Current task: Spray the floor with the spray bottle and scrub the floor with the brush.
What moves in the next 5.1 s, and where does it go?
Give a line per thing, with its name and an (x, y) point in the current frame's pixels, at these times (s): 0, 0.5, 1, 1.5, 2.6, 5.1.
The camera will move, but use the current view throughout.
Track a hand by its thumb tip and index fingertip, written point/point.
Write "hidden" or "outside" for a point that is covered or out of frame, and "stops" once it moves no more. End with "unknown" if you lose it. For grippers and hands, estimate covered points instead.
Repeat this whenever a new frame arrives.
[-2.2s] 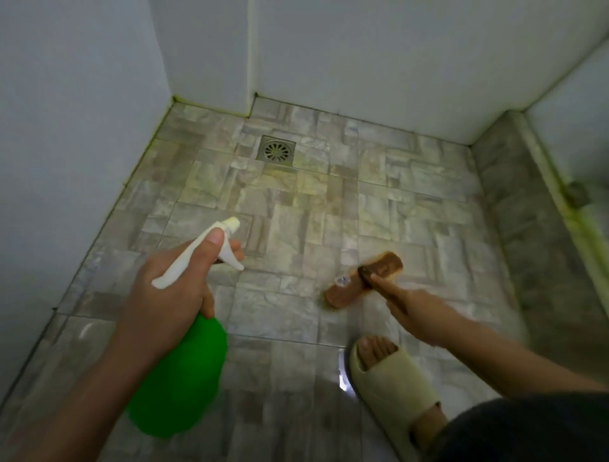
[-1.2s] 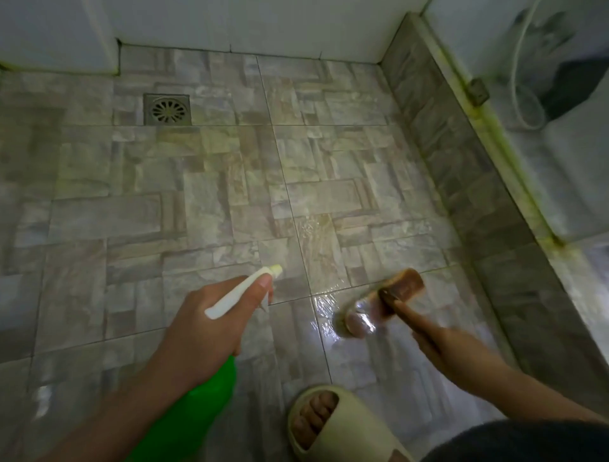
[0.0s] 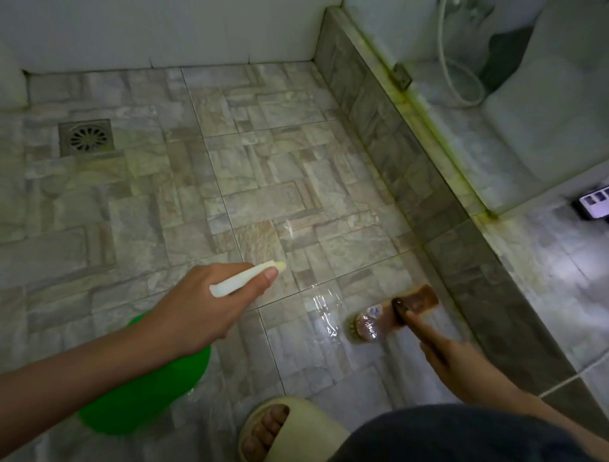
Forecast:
green spray bottle: (171, 354) (178, 349) (137, 346) (44, 375) outside hidden
wooden scrub brush with yellow bristles: (397, 311) (399, 262) (333, 234) (280, 246) (116, 142) (272, 149)
left hand: (270, 265)/(263, 295) (252, 223)/(264, 255) (176, 208)/(209, 232) (88, 216)/(136, 249) outside unknown
right hand: (422, 350)/(406, 317) (422, 290)/(409, 258) (360, 252)/(339, 227) (304, 260)/(283, 235) (133, 154)/(111, 136) (294, 170)/(275, 144)

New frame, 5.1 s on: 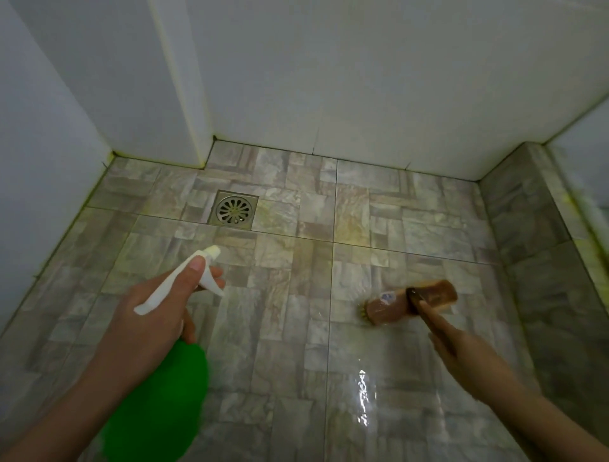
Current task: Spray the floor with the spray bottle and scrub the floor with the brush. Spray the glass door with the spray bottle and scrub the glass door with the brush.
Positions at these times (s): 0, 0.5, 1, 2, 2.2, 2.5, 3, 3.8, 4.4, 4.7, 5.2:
green spray bottle: hidden hidden (103, 371) (78, 350) (79, 354) (65, 364) outside hidden hidden hidden hidden
wooden scrub brush with yellow bristles: (411, 302) (344, 256) (279, 238) (250, 202) (247, 208) (259, 200) (276, 166) hidden hidden hidden hidden
right hand: (429, 340)/(417, 300) (369, 272)/(352, 244) (298, 253)/(279, 227) (268, 221)/(254, 192) (261, 229)/(250, 197) (275, 222)/(263, 192) (292, 185)/(280, 155) unknown

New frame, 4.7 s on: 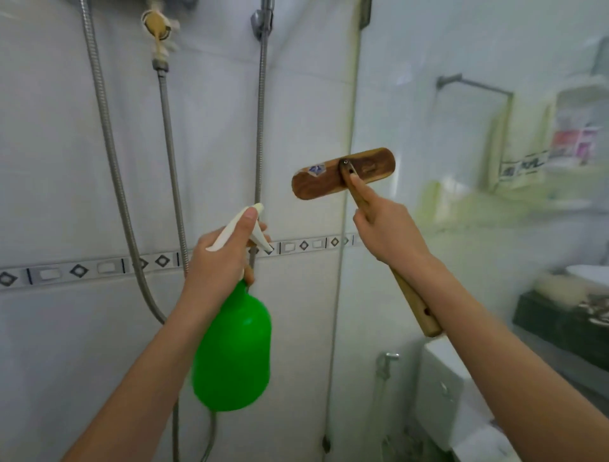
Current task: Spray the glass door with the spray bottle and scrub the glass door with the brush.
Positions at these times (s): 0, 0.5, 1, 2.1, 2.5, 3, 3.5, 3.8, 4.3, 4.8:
green spray bottle: (235, 324) (299, 215) (342, 201) (343, 211) (337, 224) (324, 249) (310, 259) (306, 260) (323, 263) (358, 262)
wooden scrub brush with yellow bristles: (344, 173) (394, 55) outside (462, 9) (465, 0) (457, 38) (439, 133) (424, 148) (519, 124) (592, 172)
left hand: (250, 206)/(269, 230) (315, 137)/(334, 159) (352, 118)/(375, 133) (350, 121)/(369, 151) (352, 140)/(364, 172) (342, 179)/(364, 195) (327, 193)/(349, 211) (325, 194)/(347, 206) (346, 194)/(370, 211) (384, 184)/(417, 196)
right hand: (361, 209)/(351, 168) (407, 105)/(407, 45) (476, 44)/outside (474, 67)/outside (466, 50)/outside (459, 86)/(466, 36) (432, 184)/(441, 143) (415, 190)/(423, 154) (497, 176)/(527, 130) (550, 233)/(585, 190)

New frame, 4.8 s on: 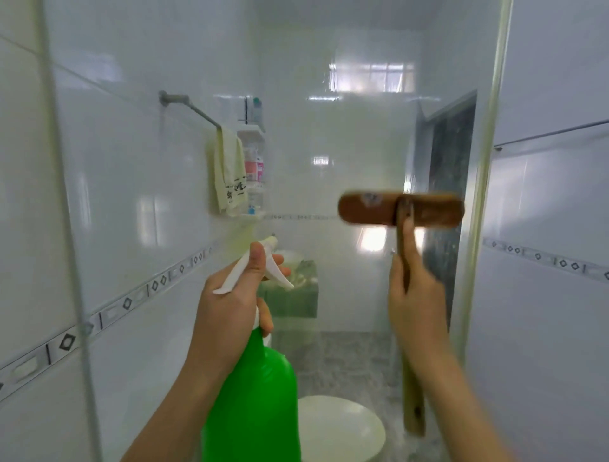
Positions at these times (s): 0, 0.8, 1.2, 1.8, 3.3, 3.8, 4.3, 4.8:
green spray bottle: (251, 377) (257, 328) (247, 313) (204, 299) (37, 316) (47, 309) (64, 316) (17, 341)
wooden scrub brush with yellow bristles: (402, 210) (432, 100) (443, 53) (351, 153) outside (194, 8) (195, 78) (162, 80)
left hand: (255, 243)/(285, 248) (257, 200)/(288, 220) (242, 189)/(275, 209) (191, 171)/(233, 190) (1, 169)/(78, 186) (9, 163)/(79, 201) (41, 174)/(95, 215) outside/(56, 218)
right hand: (390, 259)/(399, 223) (427, 150)/(441, 102) (444, 94)/(458, 45) (345, 201)/(360, 151) (205, 24)/outside (206, 69)/(200, 10) (205, 140)/(202, 86) (179, 140)/(170, 82)

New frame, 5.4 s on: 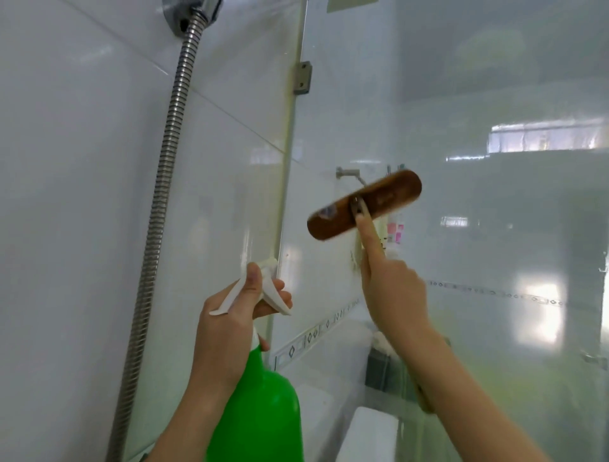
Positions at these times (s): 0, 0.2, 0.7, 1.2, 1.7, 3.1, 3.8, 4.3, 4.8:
green spray bottle: (255, 396) (264, 397) (312, 410) (358, 430) outside outside outside outside outside
wooden scrub brush with yellow bristles: (363, 205) (373, 110) (474, 87) (566, 110) outside (457, 346) (494, 396) (444, 339) (361, 317)
left hand: (250, 269)/(282, 284) (262, 267)/(292, 287) (311, 280)/(340, 300) (353, 292)/(380, 313) (380, 345)/(402, 362) (356, 424)/outside (331, 430)/(353, 434) (312, 418)/(336, 431) (267, 428)/(294, 437)
right hand: (365, 251)/(365, 204) (373, 151)/(371, 110) (466, 133)/(473, 87) (559, 158)/(577, 105) (600, 309)/outside (459, 414)/(443, 429) (488, 460)/outside (440, 393)/(435, 426) (361, 364)/(370, 397)

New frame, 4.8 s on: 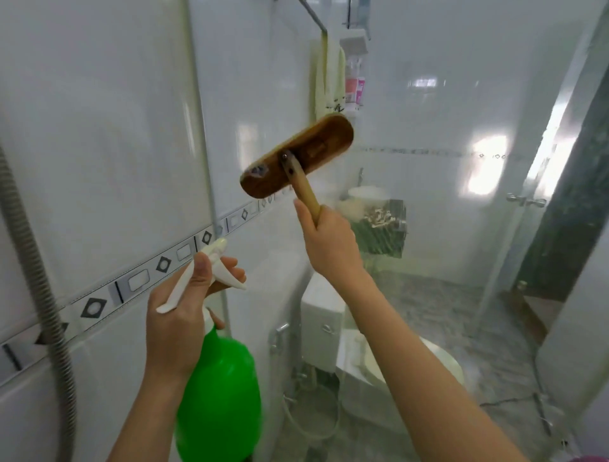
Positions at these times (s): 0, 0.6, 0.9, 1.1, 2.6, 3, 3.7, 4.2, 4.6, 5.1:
green spray bottle: (217, 368) (182, 372) (176, 374) (193, 368) (335, 369) (360, 378) (408, 382) (422, 366) (408, 364) (360, 380)
wooden scrub brush with yellow bristles: (294, 157) (268, 181) (240, 158) (297, 204) (449, 311) (496, 297) outside outside (608, 185) (480, 214)
left hand: (195, 257)/(229, 263) (151, 257)/(189, 266) (154, 260)/(185, 267) (166, 263)/(204, 267) (341, 269)/(367, 278) (363, 269)/(388, 278) (419, 274)/(435, 288) (426, 262)/(440, 275) (422, 264)/(427, 282) (363, 273)/(382, 279)
right hand: (296, 202)/(308, 230) (277, 225)/(295, 247) (248, 199)/(268, 221) (306, 250)/(317, 266) (445, 348)/(429, 372) (485, 338)/(473, 368) outside outside (591, 235)/(569, 285) (471, 259)/(477, 302)

